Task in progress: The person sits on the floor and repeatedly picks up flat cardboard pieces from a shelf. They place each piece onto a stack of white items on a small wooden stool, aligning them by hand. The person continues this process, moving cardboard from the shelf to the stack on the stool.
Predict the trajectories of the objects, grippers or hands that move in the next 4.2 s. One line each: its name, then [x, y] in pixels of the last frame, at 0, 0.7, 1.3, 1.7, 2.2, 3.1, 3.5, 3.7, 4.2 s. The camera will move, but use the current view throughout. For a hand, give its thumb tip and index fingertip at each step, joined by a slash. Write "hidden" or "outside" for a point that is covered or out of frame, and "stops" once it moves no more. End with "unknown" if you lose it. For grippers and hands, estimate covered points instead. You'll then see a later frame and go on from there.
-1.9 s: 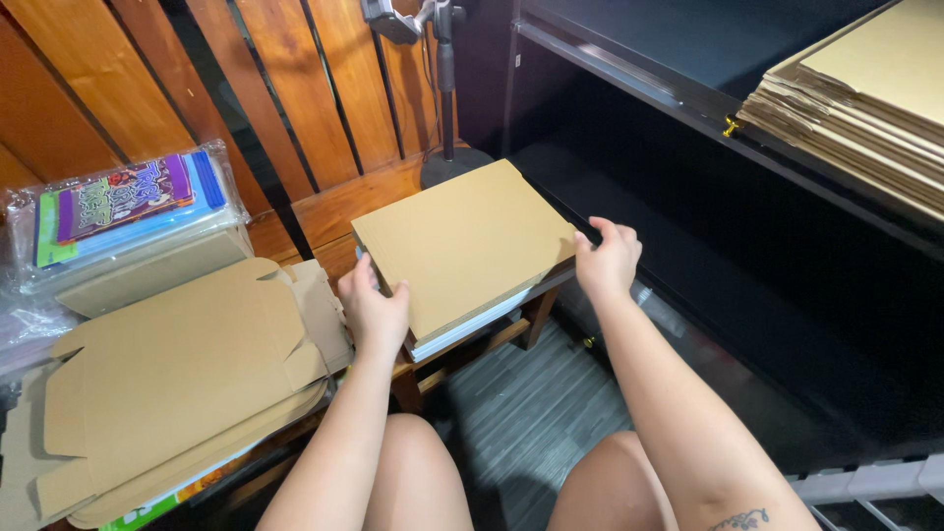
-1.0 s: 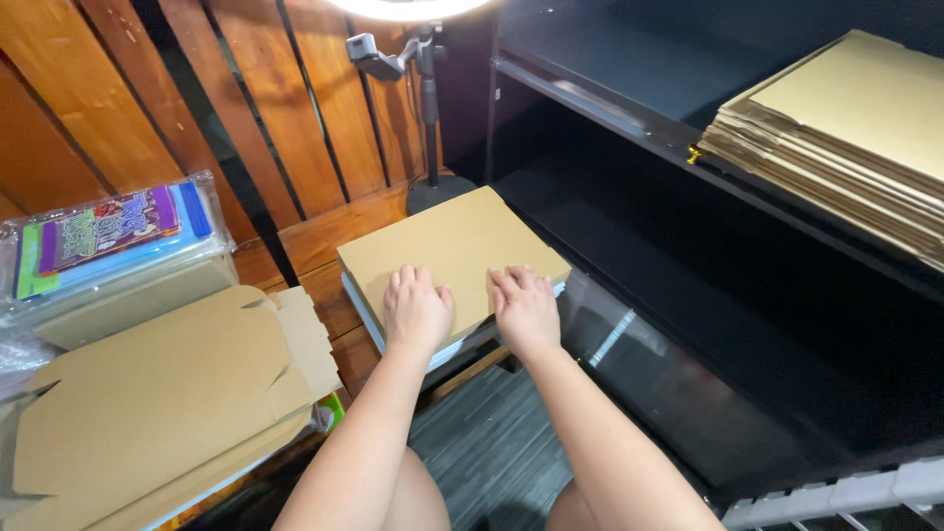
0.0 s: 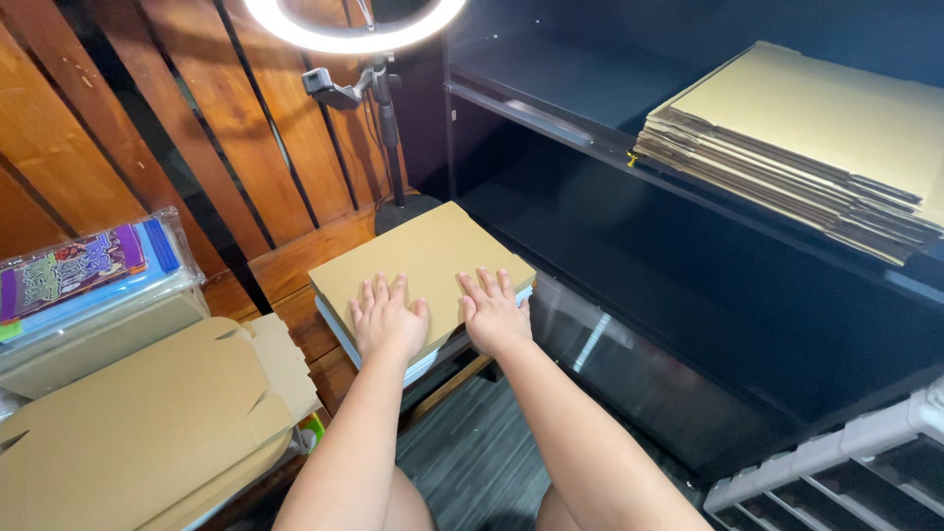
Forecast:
flat brown cardboard sheet: [804, 118] [804, 118] [804, 118] [804, 118] [813, 117] [820, 115] [806, 118] [796, 125] [774, 135]
left hand: [423, 301]/[403, 279] [425, 298]/[401, 278] [415, 301]/[394, 281] [471, 255]/[463, 241] [672, 144]/[663, 113] [698, 142]/[679, 106] [692, 152]/[665, 115] [682, 153]/[656, 121] [643, 161]/[623, 129]
right hand: [466, 296]/[461, 277] [465, 297]/[462, 278] [494, 312]/[489, 297] [718, 255]/[715, 247] [917, 206]/outside [906, 206]/[933, 185] [902, 216]/[928, 190] [907, 220]/[916, 204] [886, 233]/[894, 224]

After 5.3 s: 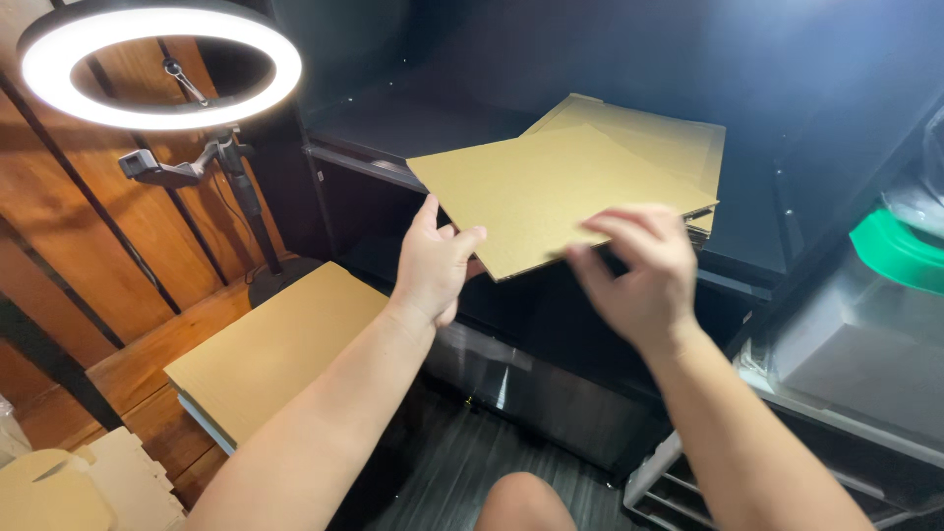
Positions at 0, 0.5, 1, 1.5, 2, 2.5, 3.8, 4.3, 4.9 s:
flat brown cardboard sheet: [558, 192] [522, 211] [450, 221] [321, 262] [274, 308] [294, 333] [301, 345] [292, 346] [301, 341]
left hand: [487, 223]/[430, 192] [415, 245]/[393, 206] [338, 276]/[307, 236] [212, 345]/[170, 305] [184, 395]/[139, 371] [226, 409]/[189, 396] [245, 420]/[206, 410] [246, 401]/[224, 372] [301, 384]/[300, 382]
right hand: [574, 241]/[583, 227] [670, 227]/[675, 217] [600, 232]/[607, 213] [466, 248]/[474, 229] [406, 278]/[410, 267] [412, 298]/[412, 288] [411, 311]/[409, 304] [391, 314]/[392, 300] [348, 355]/[350, 348]

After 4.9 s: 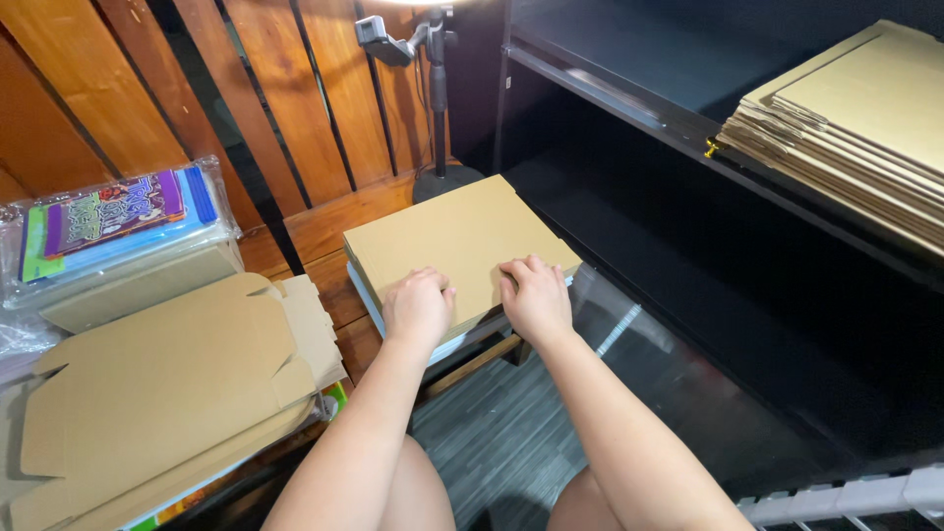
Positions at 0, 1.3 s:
left hand: [450, 291]/[449, 289] [361, 232]/[361, 222]
right hand: [500, 278]/[501, 271] [589, 263]/[587, 243]

